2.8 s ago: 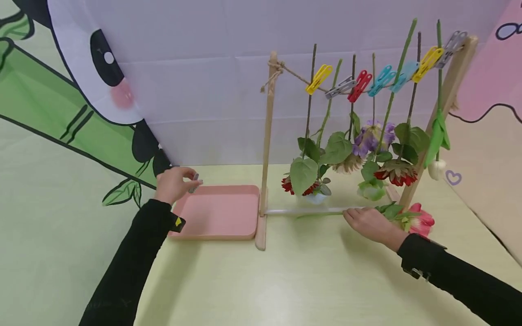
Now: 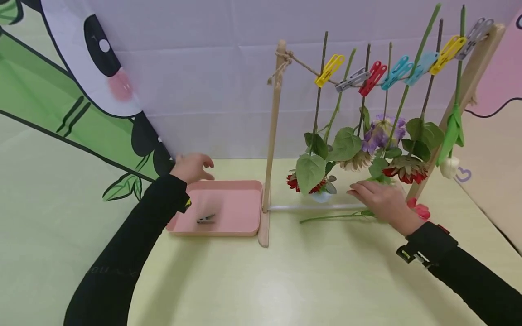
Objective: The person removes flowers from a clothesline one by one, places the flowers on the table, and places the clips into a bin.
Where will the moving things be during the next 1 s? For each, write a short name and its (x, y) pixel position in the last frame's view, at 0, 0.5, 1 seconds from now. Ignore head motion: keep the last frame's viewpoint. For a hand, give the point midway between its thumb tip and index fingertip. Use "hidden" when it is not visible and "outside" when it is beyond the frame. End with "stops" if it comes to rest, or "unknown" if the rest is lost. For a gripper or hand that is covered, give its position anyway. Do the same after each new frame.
left hand: (207, 173) (216, 56) (309, 20)
right hand: (342, 190) (352, 139) (316, 121)

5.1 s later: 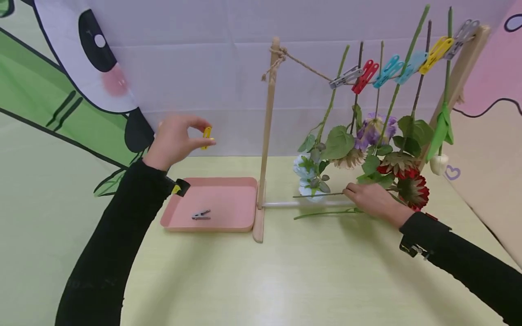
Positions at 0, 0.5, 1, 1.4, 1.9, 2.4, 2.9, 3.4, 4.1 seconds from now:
yellow clothes clip: (206, 138) (205, 186) (196, 199) (195, 202) (196, 204) (196, 205) (190, 209) (190, 209) hidden
dark red flower with stem: (382, 190) (376, 195) (375, 199) (373, 199) (372, 197) (371, 197) (372, 197) (363, 194) (363, 194)
left hand: (207, 137) (203, 185) (192, 203) (188, 205) (190, 205) (192, 206) (192, 200) (194, 149) outside
right hand: (342, 193) (340, 201) (338, 206) (338, 209) (336, 209) (335, 207) (334, 207) (328, 199) (326, 149)

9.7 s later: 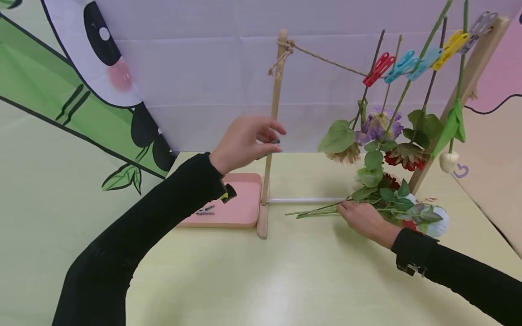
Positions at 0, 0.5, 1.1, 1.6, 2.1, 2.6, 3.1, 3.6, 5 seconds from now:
gray clothes clip: (273, 142) (241, 166) (230, 188) (233, 198) (234, 202) (234, 202) (232, 206) (227, 208) hidden
left hand: (275, 144) (243, 169) (231, 192) (230, 200) (231, 204) (231, 204) (231, 201) (235, 164) (389, 31)
right hand: (337, 212) (334, 212) (332, 212) (332, 214) (331, 215) (329, 215) (327, 215) (330, 204) (370, 91)

